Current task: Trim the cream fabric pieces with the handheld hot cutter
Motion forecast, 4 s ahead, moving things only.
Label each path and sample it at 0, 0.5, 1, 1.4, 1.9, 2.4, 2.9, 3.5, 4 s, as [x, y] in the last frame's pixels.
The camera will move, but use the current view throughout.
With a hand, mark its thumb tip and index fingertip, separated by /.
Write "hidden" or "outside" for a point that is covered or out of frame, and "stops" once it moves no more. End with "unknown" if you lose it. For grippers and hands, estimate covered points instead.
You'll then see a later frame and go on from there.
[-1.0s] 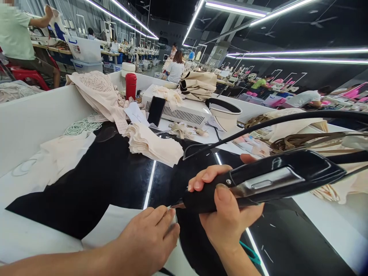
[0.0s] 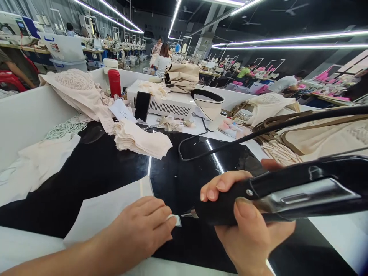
black handheld hot cutter: [285, 196] [279, 195] [280, 194] [277, 193] [275, 191] [274, 192] [282, 199] [283, 200] [274, 188]
left hand: [171, 227]/[174, 219] [174, 240]/[173, 220] [172, 238]/[171, 220] [170, 239]/[172, 218] [168, 240]/[172, 218] [171, 240]/[171, 218] [169, 237]/[170, 216] [166, 233]/[168, 217] [167, 232]/[167, 217]
right hand: [235, 191]/[265, 161] [222, 195]/[252, 164] [226, 195]/[254, 163] [224, 194]/[252, 162] [222, 189]/[251, 160] [219, 189]/[248, 162] [222, 193]/[254, 166] [228, 195]/[258, 166] [226, 184]/[253, 157]

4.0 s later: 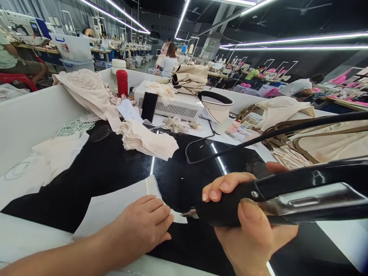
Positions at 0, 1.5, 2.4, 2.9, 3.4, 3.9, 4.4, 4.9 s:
black handheld hot cutter: [293, 198] [276, 200] [273, 188] [247, 160] [225, 163] [202, 162] [214, 160] [216, 168]
seamed off-white fabric piece: [124, 207] [123, 206] [138, 210] [144, 225] [141, 218] [138, 218] stops
left hand: [171, 235]/[172, 219] [172, 229]/[170, 224] [152, 194]/[157, 197] [148, 204]/[147, 210] [154, 214]/[160, 199] [152, 211]/[167, 192] [153, 214]/[157, 198] [153, 214]/[159, 198]
right hand: [239, 190]/[269, 164] [221, 195]/[248, 168] [227, 184]/[256, 161] [208, 161]/[225, 157] [193, 166]/[210, 157] [175, 168]/[194, 158] [187, 162]/[204, 156] [185, 170]/[200, 158]

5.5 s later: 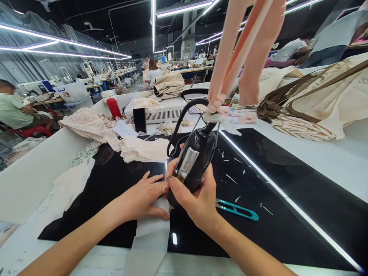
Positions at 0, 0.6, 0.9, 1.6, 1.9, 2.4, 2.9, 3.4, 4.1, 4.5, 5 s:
black handheld hot cutter: [193, 163] [199, 156] [201, 158] [225, 172] [213, 159] [185, 139] [185, 141] [189, 143] [200, 147] [194, 150] [194, 151]
seamed off-white fabric piece: [153, 228] [148, 235] [146, 220] [151, 220] [152, 221] [153, 219] [153, 220] [153, 220] [153, 222] stops
left hand: [165, 217]/[177, 191] [149, 214]/[162, 217] [145, 204]/[159, 206] [158, 194]/[164, 194] [161, 195]/[167, 193] [161, 195]/[167, 196] [160, 196]/[166, 195] [160, 196]/[166, 196] [166, 201]/[169, 200] [163, 205]/[166, 206] [159, 205]/[165, 208]
right hand: [167, 174]/[179, 163] [171, 165]/[186, 157] [173, 167]/[187, 153] [196, 180]/[205, 154] [187, 163]/[201, 141] [165, 147]/[178, 133] [164, 147]/[176, 136] [168, 152]/[180, 136] [176, 155]/[189, 141] [169, 158]/[184, 139] [170, 159]/[183, 141]

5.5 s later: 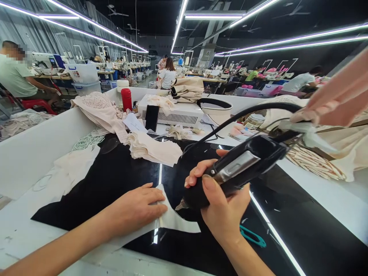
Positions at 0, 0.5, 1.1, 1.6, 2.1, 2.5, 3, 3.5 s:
black handheld hot cutter: [235, 170] [266, 197] [252, 186] [241, 179] [234, 174] [225, 172] [241, 167] [263, 161]
seamed off-white fabric piece: [147, 224] [140, 207] [140, 206] [141, 208] [141, 207] [145, 207] [141, 199] [153, 176]
left hand: [159, 210]/[166, 212] [167, 220]/[173, 221] [162, 220]/[172, 222] [166, 224]/[174, 225] [166, 223]/[174, 223] [173, 222]/[175, 219] [170, 196]/[170, 198] [156, 147]/[161, 143]
right hand: [201, 172]/[218, 154] [222, 194]/[241, 171] [217, 186]/[235, 167] [206, 181]/[222, 162] [198, 176]/[217, 158] [195, 171]/[210, 157] unknown

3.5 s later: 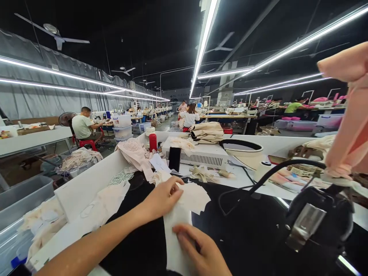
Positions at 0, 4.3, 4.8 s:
seamed off-white fabric piece: [177, 224] [151, 245] [158, 260]
left hand: [179, 190]/[184, 186] [157, 214]/[147, 225] [164, 240]/[159, 247]

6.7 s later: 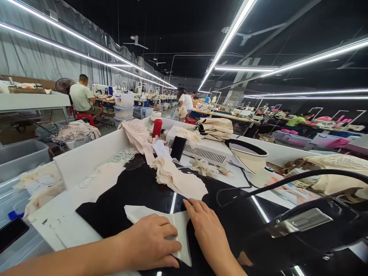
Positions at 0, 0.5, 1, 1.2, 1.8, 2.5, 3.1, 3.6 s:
black handheld hot cutter: [305, 234] [305, 234] [320, 243] [297, 230] [309, 267] [286, 254] [282, 250] [270, 241]
left hand: [180, 272]/[176, 249] [180, 273]/[178, 250] outside/[182, 254] outside/[182, 258] outside [191, 271]/[187, 275] [187, 262]/[190, 273] [188, 275]/outside
right hand: [200, 216]/[182, 201] [211, 247]/[192, 232] [279, 234]/[357, 228] [240, 211]/[268, 213] [234, 245]/[275, 221] [233, 241]/[261, 219] [235, 244]/[260, 222] [233, 244]/[264, 225]

